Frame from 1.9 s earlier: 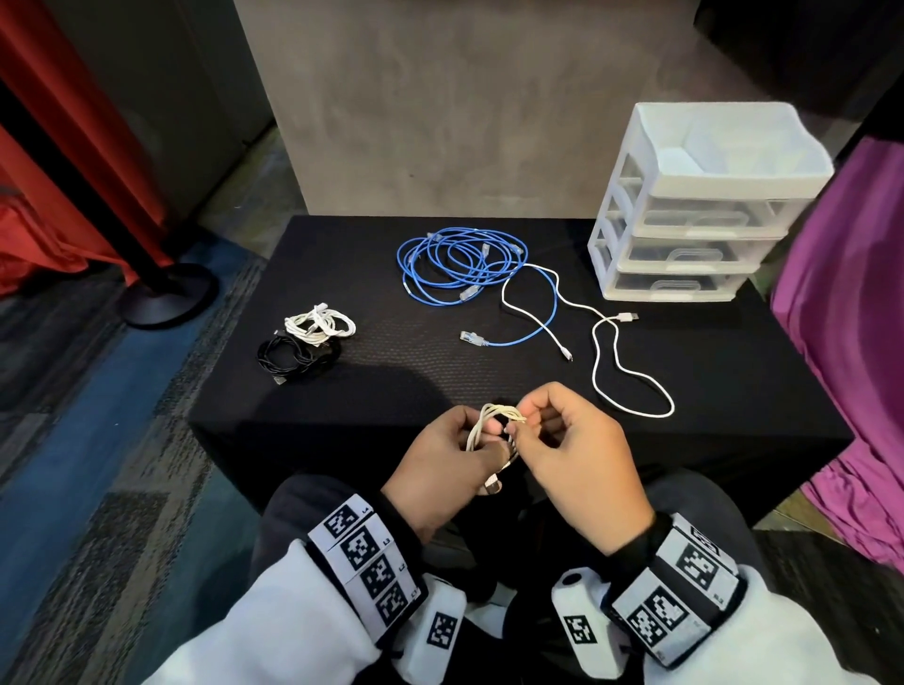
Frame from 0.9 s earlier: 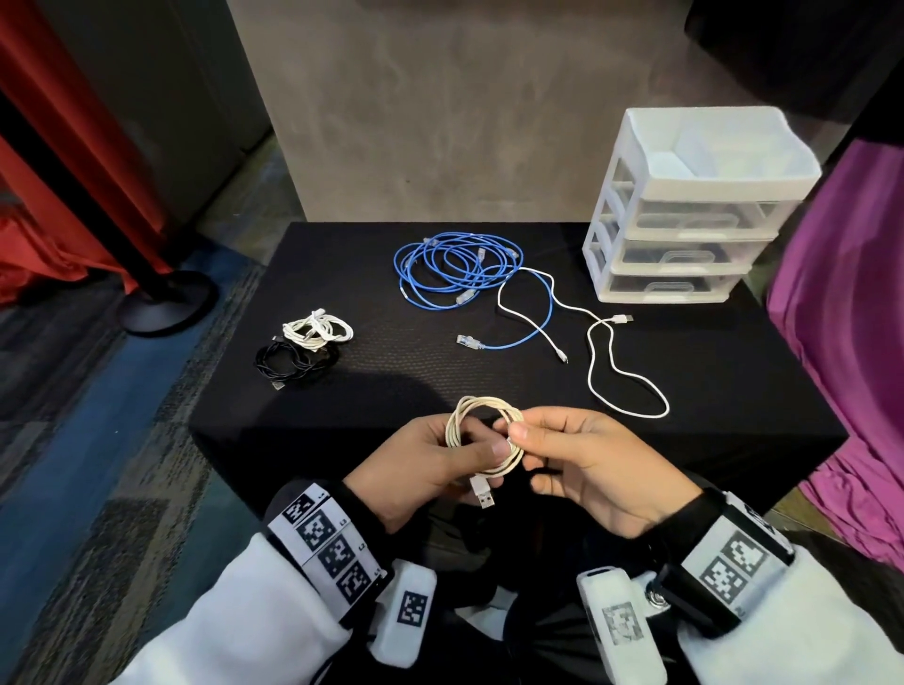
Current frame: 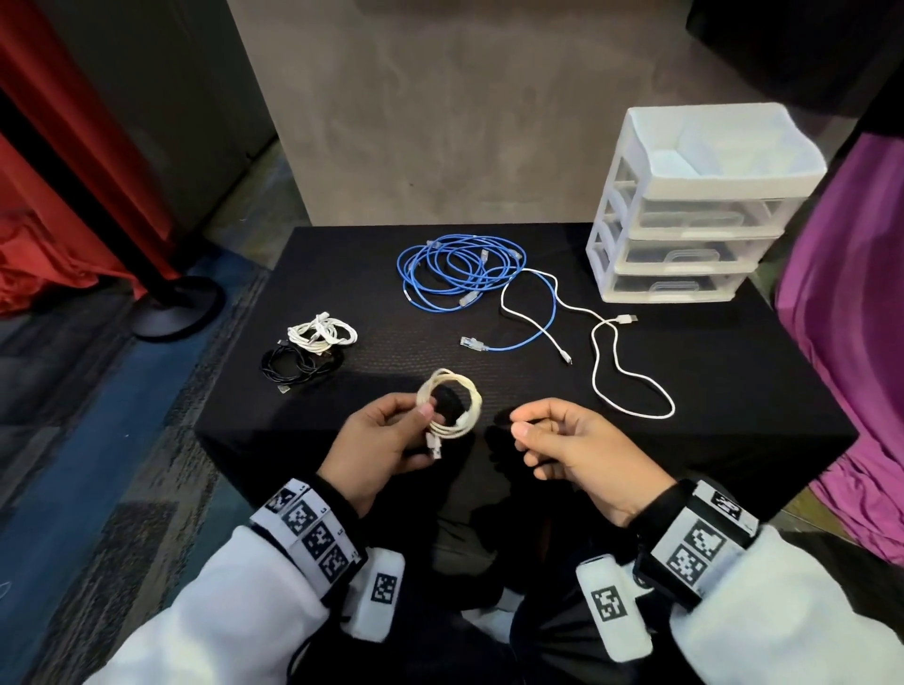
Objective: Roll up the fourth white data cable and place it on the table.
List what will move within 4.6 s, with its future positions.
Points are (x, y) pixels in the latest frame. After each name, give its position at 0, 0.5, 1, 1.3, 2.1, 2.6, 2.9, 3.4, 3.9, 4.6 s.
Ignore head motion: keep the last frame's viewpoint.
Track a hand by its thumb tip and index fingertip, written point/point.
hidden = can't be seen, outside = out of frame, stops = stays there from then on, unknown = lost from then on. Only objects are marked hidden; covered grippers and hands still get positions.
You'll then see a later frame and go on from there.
cream-white USB cable: (449, 405) (351, 332) (368, 329) stops
white USB cable: (593, 326) (593, 326) (595, 326) (591, 352) (558, 364) (569, 374) (563, 374) (528, 414) (528, 415) (494, 407)
left hand: (429, 407)/(435, 406) (327, 318)/(320, 324) (396, 360)/(404, 356) (541, 418)/(566, 371) (460, 331)/(468, 349) (509, 390)/(535, 412) (535, 432)/(551, 427) (498, 403)/(488, 415) (494, 405)/(494, 431) (417, 327)/(448, 325)
right hand: (514, 429)/(512, 423) (561, 386)/(565, 393) (602, 394)/(606, 388) (559, 416)/(547, 416) (512, 452)/(519, 472) (549, 395)/(569, 398) (546, 392)/(557, 403) (530, 385)/(536, 403) (539, 383)/(548, 399) (513, 441)/(516, 464)

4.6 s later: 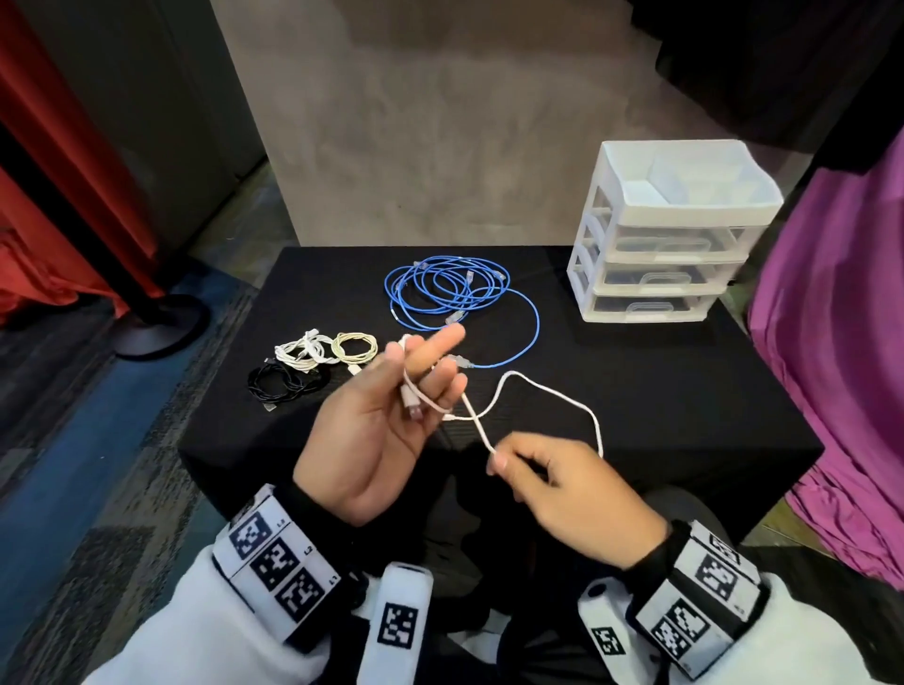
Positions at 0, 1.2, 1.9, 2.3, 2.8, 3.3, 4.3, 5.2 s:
white USB cable: (476, 421) (455, 420) (490, 430) (442, 409) (456, 439) (507, 433) (479, 477) (485, 444)
left hand: (404, 345)/(433, 343) (436, 375)/(450, 394) (471, 407)/(479, 447) (410, 369)/(429, 401) (443, 384)/(460, 400) (490, 452)/(502, 490) (469, 435)/(476, 454) (481, 416)/(470, 446)
right hand: (496, 456)/(499, 478) (482, 477)/(478, 508) (523, 413)/(512, 422) (523, 459)/(511, 478) (480, 509)/(477, 522) (527, 418)/(515, 425) (496, 456)/(495, 458) (517, 430)/(514, 448)

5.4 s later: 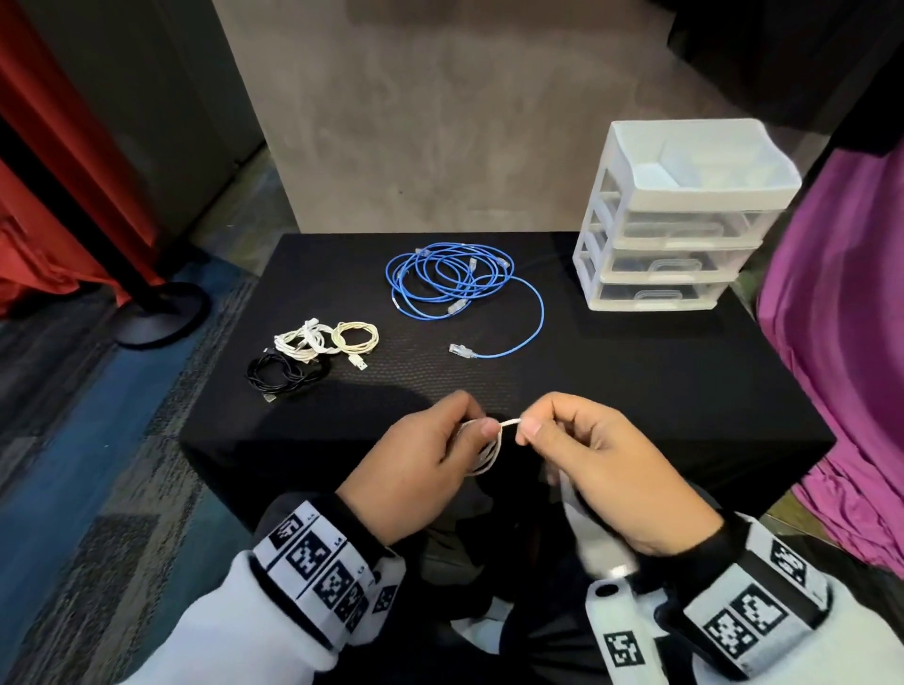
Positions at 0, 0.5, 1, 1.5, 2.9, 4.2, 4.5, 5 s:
white USB cable: (486, 443) (486, 439) (491, 444) (510, 433) (495, 396) (486, 399) (487, 395) (478, 406)
left hand: (491, 424)/(474, 444) (459, 394)/(466, 428) (462, 391)/(467, 426) (485, 390)/(494, 410) (471, 374)/(474, 383) (457, 379)/(468, 388) (458, 376)/(467, 386) (445, 385)/(457, 390)
right hand: (528, 422)/(528, 449) (507, 428)/(485, 425) (522, 422)/(502, 422) (518, 436)/(491, 403) (526, 395)/(529, 377) (502, 441)/(490, 433) (496, 417)/(497, 430) (494, 428)/(489, 437)

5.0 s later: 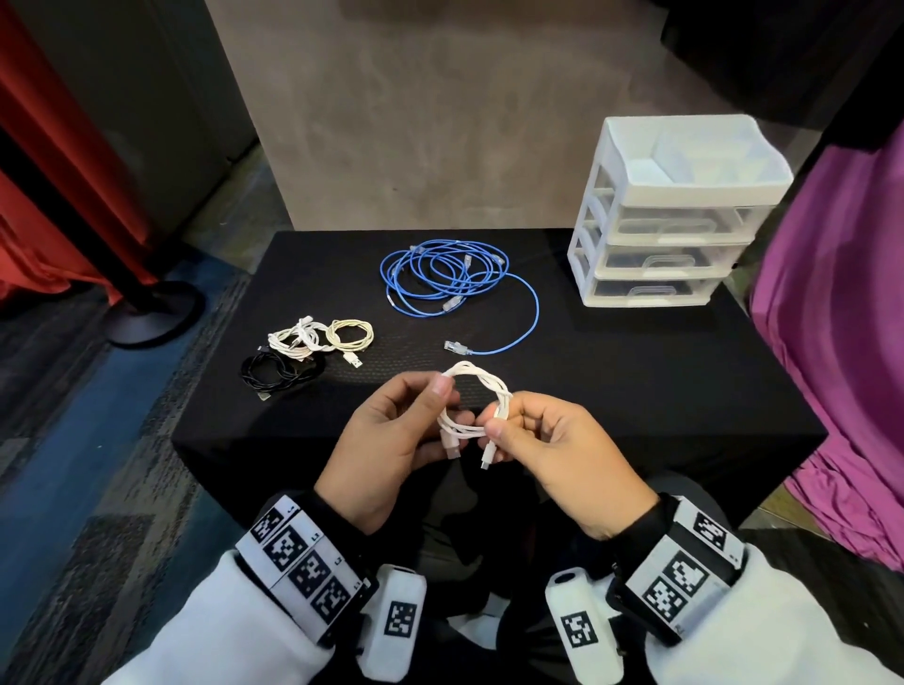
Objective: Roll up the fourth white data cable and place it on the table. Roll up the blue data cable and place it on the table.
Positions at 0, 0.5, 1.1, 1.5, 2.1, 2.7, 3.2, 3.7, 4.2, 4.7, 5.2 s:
white USB cable: (473, 403) (438, 390) (331, 349) stops
blue network cable: (456, 284) (456, 284) (457, 286) (481, 293) (492, 330) (498, 315) (469, 326) (500, 372) (496, 392) (492, 395) (491, 401)
left hand: (441, 382)/(452, 387) (413, 376)/(419, 380) (329, 328)/(322, 328) (448, 383)/(466, 369) (458, 382)/(472, 379) (421, 366)/(438, 388) (402, 301)/(421, 323) (488, 396)/(481, 429) (491, 402)/(497, 420) (462, 396)/(451, 409) (470, 378)/(478, 410)
right hand: (489, 425)/(485, 433) (480, 417)/(472, 417) (486, 370)/(484, 342) (487, 379)/(487, 378) (529, 397)/(550, 408) (575, 310)/(573, 336) (525, 392)/(529, 415) (509, 406)/(525, 401) (501, 375)/(512, 387) (493, 384)/(505, 381) (501, 383)/(508, 382)

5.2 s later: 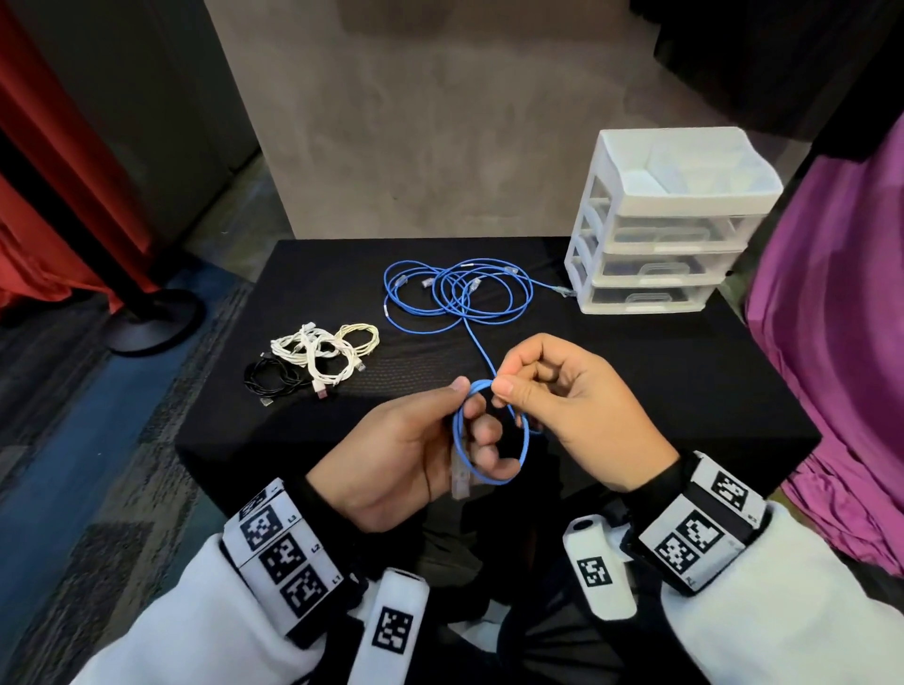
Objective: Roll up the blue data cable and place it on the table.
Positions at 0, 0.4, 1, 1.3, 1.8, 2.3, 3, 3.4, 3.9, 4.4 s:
blue network cable: (490, 403) (394, 326) (458, 399) (488, 392) (399, 311) (446, 376) (465, 405) (477, 391) (479, 405) (458, 389)
left hand: (469, 381)/(478, 412) (317, 285)/(316, 302) (422, 344)/(437, 357) (476, 385)/(493, 425) (345, 268)/(367, 292) (466, 381)/(474, 369) (431, 352)/(440, 388) (440, 360)/(454, 392) (449, 381)/(460, 409) (425, 366)/(443, 380)
right hand: (500, 386)/(507, 386) (534, 410)/(538, 434) (501, 428)/(498, 436) (516, 366)/(525, 368) (529, 395)/(532, 419) (488, 428)/(516, 445) (522, 403)/(512, 405) (512, 381)/(489, 377) (497, 398)/(481, 396) (486, 409)/(491, 418)

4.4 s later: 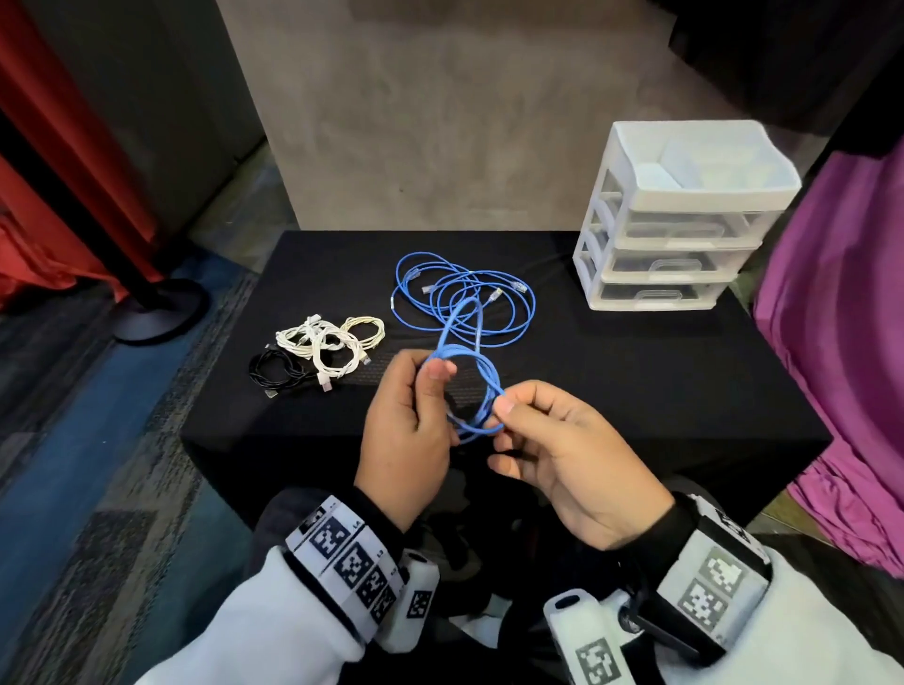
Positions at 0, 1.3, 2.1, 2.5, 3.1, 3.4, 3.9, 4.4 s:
blue network cable: (466, 384) (484, 416) (497, 442) (483, 430) (487, 434) (502, 445) (497, 436) (507, 424)
left hand: (434, 360)/(451, 375) (451, 357)/(479, 379) (468, 377)/(489, 429) (479, 389)/(481, 393) (467, 381)/(493, 415) (479, 381)/(498, 419) (483, 375)/(490, 414) (476, 418)/(490, 412)
right hand: (494, 405)/(499, 414) (496, 396)/(503, 342) (508, 390)/(497, 398) (504, 434)/(501, 399) (481, 441)/(491, 394) (491, 424)/(494, 403) (534, 402)/(515, 382) (525, 392)/(517, 395)

